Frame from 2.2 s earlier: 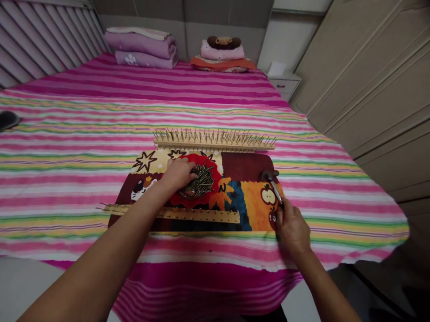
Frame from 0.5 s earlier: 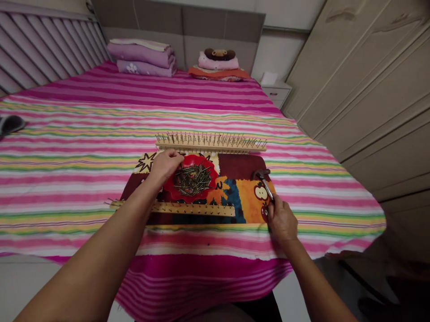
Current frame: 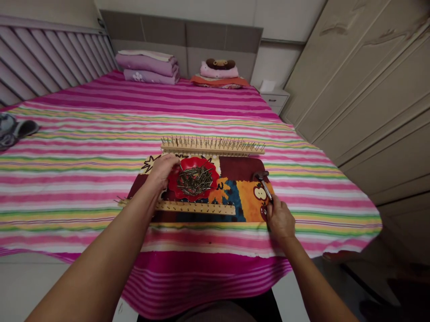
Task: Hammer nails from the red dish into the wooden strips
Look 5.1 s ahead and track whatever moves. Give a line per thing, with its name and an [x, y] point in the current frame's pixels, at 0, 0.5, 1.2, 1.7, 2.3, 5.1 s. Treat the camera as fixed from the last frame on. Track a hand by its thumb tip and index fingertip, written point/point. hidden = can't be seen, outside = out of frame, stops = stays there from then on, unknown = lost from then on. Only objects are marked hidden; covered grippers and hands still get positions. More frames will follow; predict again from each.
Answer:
metal nail: [181, 166] [182, 165] [221, 215] [226, 209] [225, 210] hidden
left hand: [180, 161]/[176, 162] [184, 164]/[180, 165] [224, 218]/[223, 219] [226, 213]/[227, 211] [226, 213]/[227, 212] [224, 212]/[227, 215]

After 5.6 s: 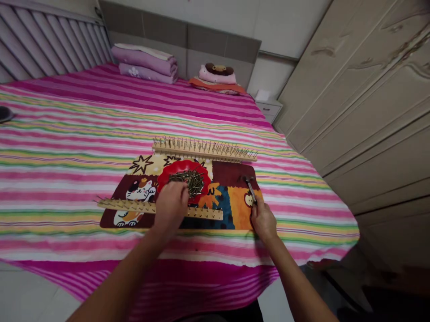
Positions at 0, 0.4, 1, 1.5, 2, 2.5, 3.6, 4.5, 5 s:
metal nail: hidden hidden hidden hidden hidden hidden [191, 196] [217, 217] [221, 217]
left hand: [188, 191]/[190, 190] [188, 179]/[189, 176] [180, 176]/[181, 174] [181, 180]/[181, 180] [185, 178]/[183, 180] [188, 179]/[185, 179] [189, 196]/[189, 190] [220, 222]/[221, 223] [219, 220]/[221, 218]

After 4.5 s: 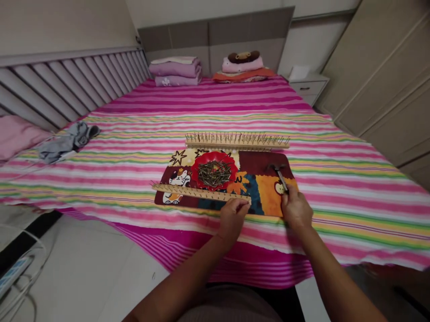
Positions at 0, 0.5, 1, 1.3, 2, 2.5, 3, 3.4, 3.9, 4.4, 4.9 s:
claw hammer with black grip: [284, 182] [290, 183] [291, 183] [291, 182] [300, 222] [286, 233] [295, 214] [297, 189] [293, 198] stops
left hand: [249, 206]/[250, 207] [248, 204]/[251, 202] [251, 203]/[253, 202] [249, 204]/[249, 203] [250, 203]/[252, 202] [249, 203]/[251, 203] [249, 202]/[251, 204] [249, 206]/[252, 200] [229, 230]/[232, 225] [226, 232]/[232, 235] [225, 238]/[228, 241]
right hand: [287, 193]/[289, 186] [288, 193]/[289, 184] [288, 193]/[289, 184] [288, 193]/[289, 184] [301, 235]/[291, 218] [297, 256]/[283, 232] [304, 239]/[296, 218] [301, 200]/[299, 191] [287, 210]/[283, 198] [274, 219]/[267, 210] [277, 217]/[266, 207]

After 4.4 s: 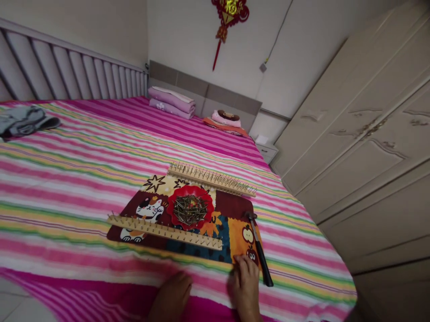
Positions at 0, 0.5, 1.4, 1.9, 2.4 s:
shorter wooden strip with nails: [165, 232] [165, 232] [165, 232] [172, 240] [190, 207]
left hand: [187, 284]/[191, 289] [185, 294]/[187, 299] [185, 303]/[187, 307] [152, 264]/[159, 258] [131, 189]/[141, 190]
right hand: [238, 268]/[233, 257] [241, 266]/[233, 254] [217, 251]/[218, 229] [222, 262]/[218, 255] [239, 223]/[237, 214]

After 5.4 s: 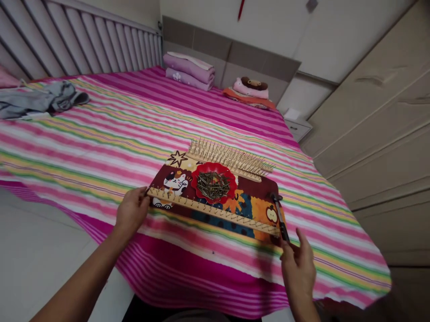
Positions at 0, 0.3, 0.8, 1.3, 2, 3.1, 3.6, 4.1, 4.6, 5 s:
longer wooden strip with nails: [212, 211] [210, 212] [214, 213] [216, 214] [204, 210] hidden outside outside outside outside
left hand: [149, 196]/[150, 190] [164, 201]/[165, 200] [162, 197]/[153, 192] [165, 198]/[159, 187] [160, 206]/[150, 184] unknown

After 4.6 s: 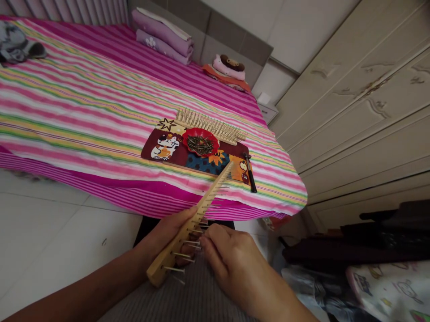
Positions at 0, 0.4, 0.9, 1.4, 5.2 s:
longer wooden strip with nails: [193, 222] [196, 218] [196, 218] [198, 216] [200, 179]
left hand: [199, 205]/[200, 231] [201, 203]/[202, 227] [199, 202]/[200, 225] [199, 205]/[200, 227] [179, 136]/[177, 135]
right hand: [205, 239]/[207, 253] [209, 235]/[211, 249] [208, 236]/[209, 251] [212, 234]/[214, 249] [256, 175]/[256, 178]

